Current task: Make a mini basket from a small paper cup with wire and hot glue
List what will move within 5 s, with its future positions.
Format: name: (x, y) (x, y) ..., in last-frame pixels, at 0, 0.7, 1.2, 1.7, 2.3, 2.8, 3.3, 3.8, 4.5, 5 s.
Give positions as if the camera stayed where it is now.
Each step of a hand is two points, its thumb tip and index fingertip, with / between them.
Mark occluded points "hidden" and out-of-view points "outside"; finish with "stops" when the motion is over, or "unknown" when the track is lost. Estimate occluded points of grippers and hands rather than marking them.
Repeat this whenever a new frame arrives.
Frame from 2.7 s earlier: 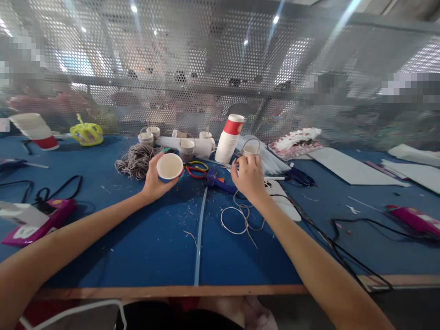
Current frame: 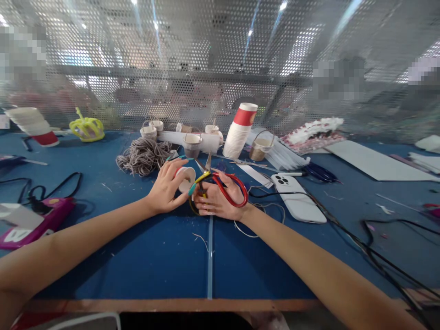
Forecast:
red and white paper cup: (184, 179) (181, 173) (184, 179) (186, 183) (185, 183) (186, 184) (186, 185) (189, 189) stops
scissors with red and yellow handles: (212, 181) (229, 173) (219, 186) (214, 186) (215, 189) stops
left hand: (189, 191)/(192, 178) (187, 184)/(183, 160) (190, 188)/(190, 174) (192, 196)/(193, 174) (191, 195)/(192, 177) (193, 197)/(194, 176) (193, 197)/(193, 180) (198, 200)/(196, 181) stops
right hand: (215, 167)/(199, 190) (217, 169)/(221, 186) (210, 188)/(218, 186) (214, 188)/(217, 181) (219, 188)/(221, 187) (208, 192)/(216, 189) (211, 192)/(217, 188) (207, 196)/(216, 185) (214, 191)/(219, 187) (210, 193)/(219, 187)

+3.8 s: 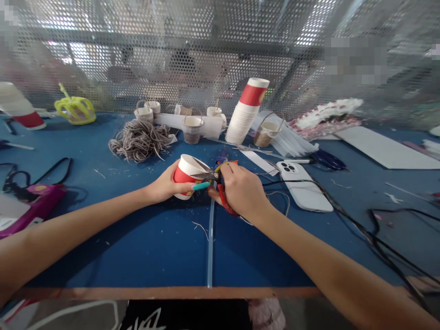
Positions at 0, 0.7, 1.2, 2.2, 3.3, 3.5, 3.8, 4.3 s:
right hand: (209, 184)/(218, 172) (216, 178)/(222, 174) (212, 180)/(222, 174) (214, 179)/(222, 174) (218, 177)/(222, 175) (216, 176)/(223, 174) (213, 179)/(221, 173) (216, 177)/(223, 175)

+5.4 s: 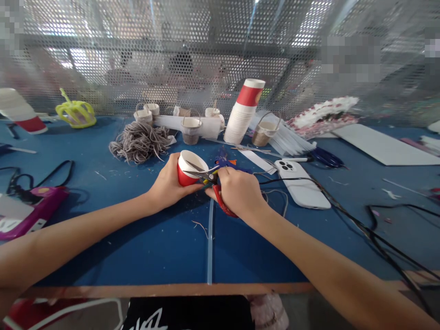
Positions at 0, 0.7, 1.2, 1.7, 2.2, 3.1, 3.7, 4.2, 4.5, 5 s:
right hand: (208, 186)/(219, 178) (210, 179)/(221, 177) (211, 181)/(220, 177) (209, 182)/(220, 177) (213, 179)/(222, 180) (209, 181)/(222, 180) (209, 183)/(220, 177) (213, 180)/(222, 181) (210, 183)/(221, 180) (220, 180)/(223, 182)

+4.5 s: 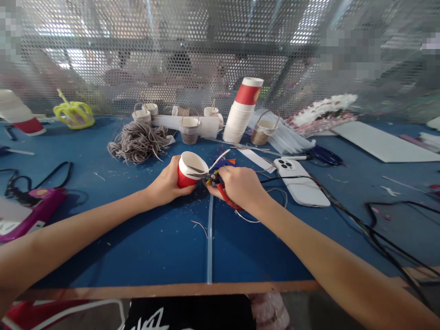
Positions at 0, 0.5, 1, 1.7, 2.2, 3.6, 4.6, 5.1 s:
left hand: (193, 184)/(187, 161) (194, 185)/(187, 161) (195, 187)/(193, 164) (195, 186)/(188, 164) (193, 186)/(186, 162) (191, 181)/(185, 150) (192, 187)/(190, 160) (194, 188)/(191, 160)
right hand: (209, 182)/(220, 179) (219, 179)/(222, 181) (212, 181)/(219, 178) (214, 181)/(220, 178) (209, 183)/(217, 178) (211, 180)/(221, 180) (213, 179)/(222, 180) (210, 183)/(219, 177)

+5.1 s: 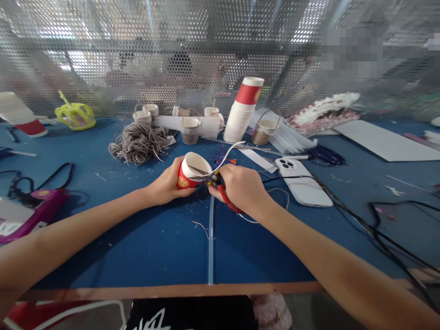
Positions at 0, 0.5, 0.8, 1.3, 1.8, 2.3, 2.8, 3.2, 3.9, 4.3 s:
left hand: (195, 188)/(192, 160) (195, 187)/(189, 158) (193, 184)/(186, 154) (194, 184)/(189, 153) (195, 180)/(189, 151) (195, 180)/(186, 149) (196, 181)/(188, 150) (195, 183)/(188, 150) (195, 187)/(189, 164) (195, 187)/(188, 164)

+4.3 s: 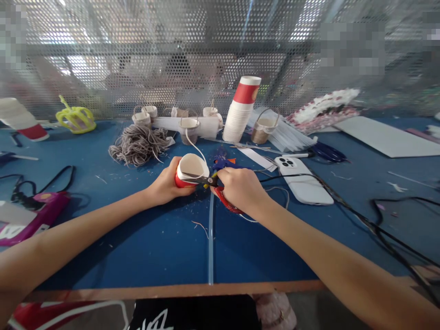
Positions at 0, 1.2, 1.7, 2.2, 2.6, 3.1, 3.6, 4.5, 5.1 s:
left hand: (194, 187)/(187, 164) (194, 185)/(183, 166) (196, 187)/(184, 167) (193, 182)/(178, 160) (193, 182)/(179, 162) (193, 181)/(178, 161) (193, 182)/(178, 161) (195, 192)/(193, 168) (195, 186)/(187, 163)
right hand: (218, 183)/(220, 183) (210, 185)/(218, 188) (209, 186)/(216, 186) (207, 182)/(216, 175) (207, 183)/(218, 176) (208, 182)/(218, 179) (210, 185)/(218, 185) (210, 185)/(217, 181) (214, 181)/(221, 185)

